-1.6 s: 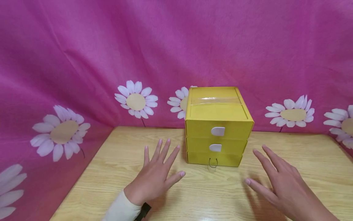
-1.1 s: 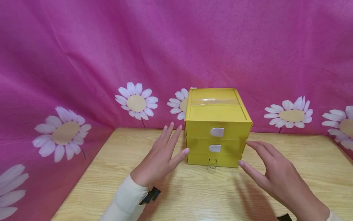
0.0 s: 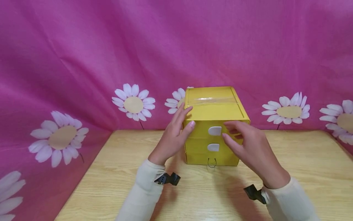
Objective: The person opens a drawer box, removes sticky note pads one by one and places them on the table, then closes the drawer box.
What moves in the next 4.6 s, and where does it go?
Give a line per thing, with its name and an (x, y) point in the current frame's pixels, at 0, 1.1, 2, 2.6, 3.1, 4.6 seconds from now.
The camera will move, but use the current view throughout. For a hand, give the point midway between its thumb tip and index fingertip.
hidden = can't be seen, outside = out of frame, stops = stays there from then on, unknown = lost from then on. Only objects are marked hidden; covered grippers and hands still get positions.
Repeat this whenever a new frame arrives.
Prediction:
right hand: (224, 129) (219, 130) (220, 131) (219, 132) (220, 132) (220, 136)

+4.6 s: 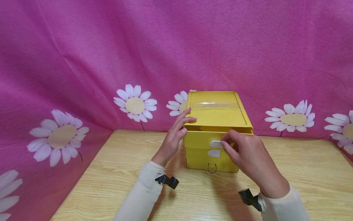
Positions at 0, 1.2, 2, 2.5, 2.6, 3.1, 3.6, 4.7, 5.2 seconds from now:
yellow plastic drawer with white handle: (217, 139) (217, 141) (217, 144) (217, 146) (217, 146) (217, 150) (217, 152) (218, 155) (218, 156)
right hand: (222, 142) (223, 148) (222, 152) (222, 157) (222, 158) (223, 165) (223, 169) (225, 176) (226, 179)

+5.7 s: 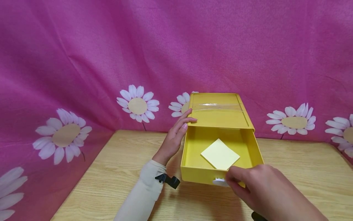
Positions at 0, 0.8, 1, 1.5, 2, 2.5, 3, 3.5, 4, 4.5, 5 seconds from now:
right hand: (228, 185) (234, 180) (242, 177) (235, 165) (224, 156) (218, 158) (216, 159) (217, 157) (219, 158) stops

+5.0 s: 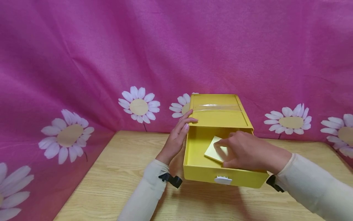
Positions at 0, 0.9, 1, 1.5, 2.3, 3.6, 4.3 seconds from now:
pale yellow sticky note pad: (221, 150) (232, 144) (234, 144) (244, 144) (270, 146) (283, 156) (284, 162)
right hand: (220, 154) (232, 148) (234, 149) (243, 148) (268, 149) (277, 156) (278, 162)

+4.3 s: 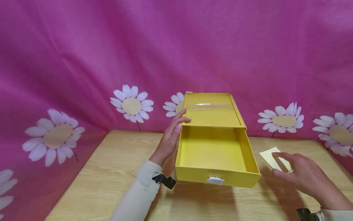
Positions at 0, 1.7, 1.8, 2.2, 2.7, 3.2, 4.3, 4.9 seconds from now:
pale yellow sticky note pad: (277, 161) (286, 177) stops
right hand: (270, 161) (277, 171) (277, 171) (277, 173) stops

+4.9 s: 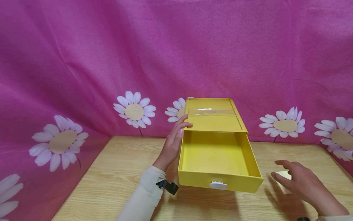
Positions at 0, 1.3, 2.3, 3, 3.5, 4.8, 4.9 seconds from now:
right hand: (271, 165) (265, 160) (252, 174) (232, 183) (222, 186) (222, 184) (221, 180)

